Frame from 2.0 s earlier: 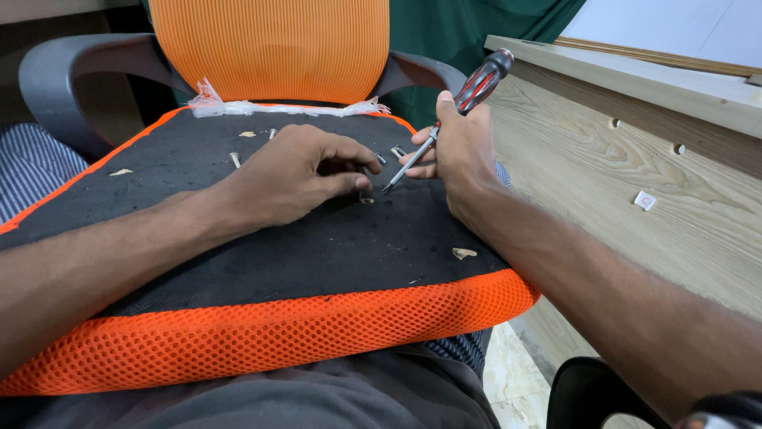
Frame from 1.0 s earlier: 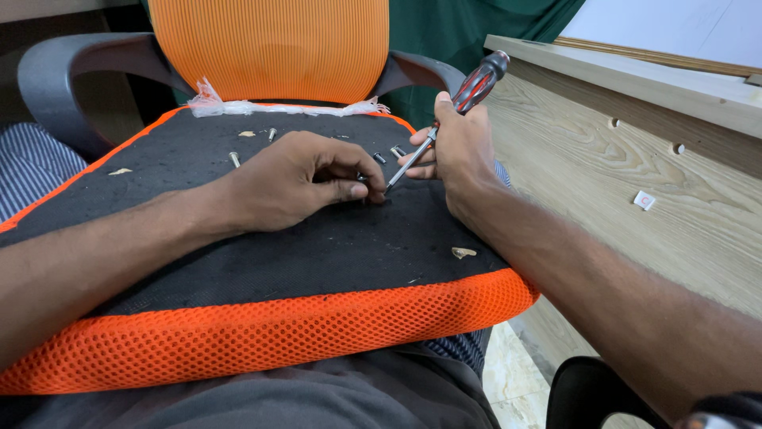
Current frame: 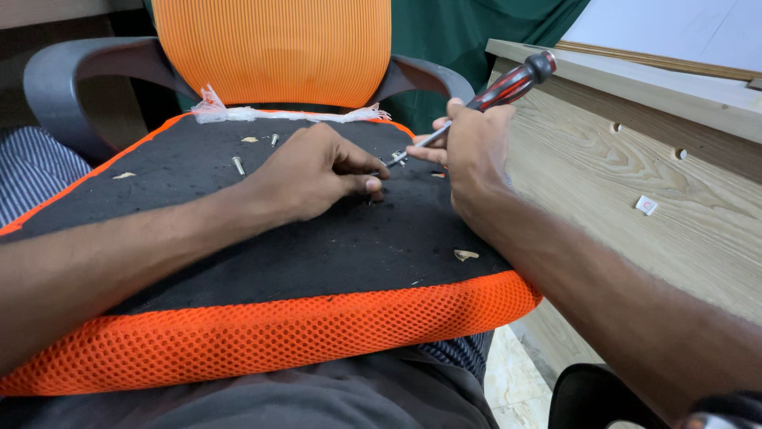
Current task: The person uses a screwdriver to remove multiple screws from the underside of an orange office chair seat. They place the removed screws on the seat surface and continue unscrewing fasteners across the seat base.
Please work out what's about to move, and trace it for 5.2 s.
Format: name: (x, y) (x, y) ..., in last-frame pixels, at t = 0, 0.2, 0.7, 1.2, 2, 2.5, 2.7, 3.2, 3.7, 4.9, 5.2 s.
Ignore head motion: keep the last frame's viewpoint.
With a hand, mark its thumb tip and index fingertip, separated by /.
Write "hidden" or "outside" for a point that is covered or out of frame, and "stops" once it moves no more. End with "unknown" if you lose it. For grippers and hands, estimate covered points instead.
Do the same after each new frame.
red and black screwdriver: (472, 110) (457, 107) (461, 99) (449, 108) (426, 116) (425, 117) (425, 118) (426, 116) (421, 110) (242, 76) (237, 69)
long dark screw: (371, 194) (369, 193) (356, 178) (401, 194) (261, 179) (185, 164) (193, 177) (205, 190) stops
left hand: (379, 188)/(389, 174) (372, 196)/(383, 180) (357, 163)/(361, 154) (403, 198)/(407, 191) (238, 155)/(244, 156) (166, 144)/(175, 142) (190, 164)/(200, 160) (196, 181)/(220, 170) (201, 189)/(210, 175) (199, 192)/(207, 194) (200, 194)/(208, 196)
right hand: (455, 100)/(475, 103) (436, 96)/(467, 90) (440, 80)/(472, 79) (431, 93)/(459, 95) (403, 109)/(439, 94) (403, 112)/(435, 97) (403, 112)/(434, 99) (404, 109)/(437, 96) (399, 103)/(435, 88) (210, 83)/(239, 79) (204, 72)/(235, 68)

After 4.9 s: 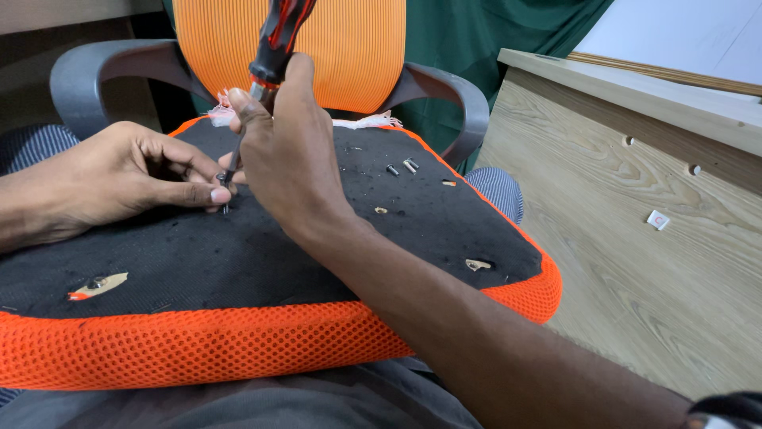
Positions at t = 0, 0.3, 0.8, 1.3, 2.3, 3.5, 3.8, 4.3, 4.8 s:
red and black screwdriver: (262, 83) (258, 76) (258, 80) (236, 65) (222, 67) (216, 67) (218, 67) (214, 67) (206, 65)
left hand: (214, 194)/(222, 196) (216, 196)/(223, 198) (217, 195)/(226, 199) (217, 190)/(217, 189) (212, 159)/(217, 156) (212, 153)/(221, 158) (209, 151)/(223, 154) (211, 151)/(228, 159) (208, 154)/(227, 161)
right hand: (232, 90)/(259, 86) (226, 79)/(255, 76) (225, 85)/(255, 82) (202, 79)/(240, 65) (204, 95)/(212, 112) (199, 101)/(217, 112) (205, 93)/(206, 107) (207, 98)/(203, 98) (197, 94)/(196, 102)

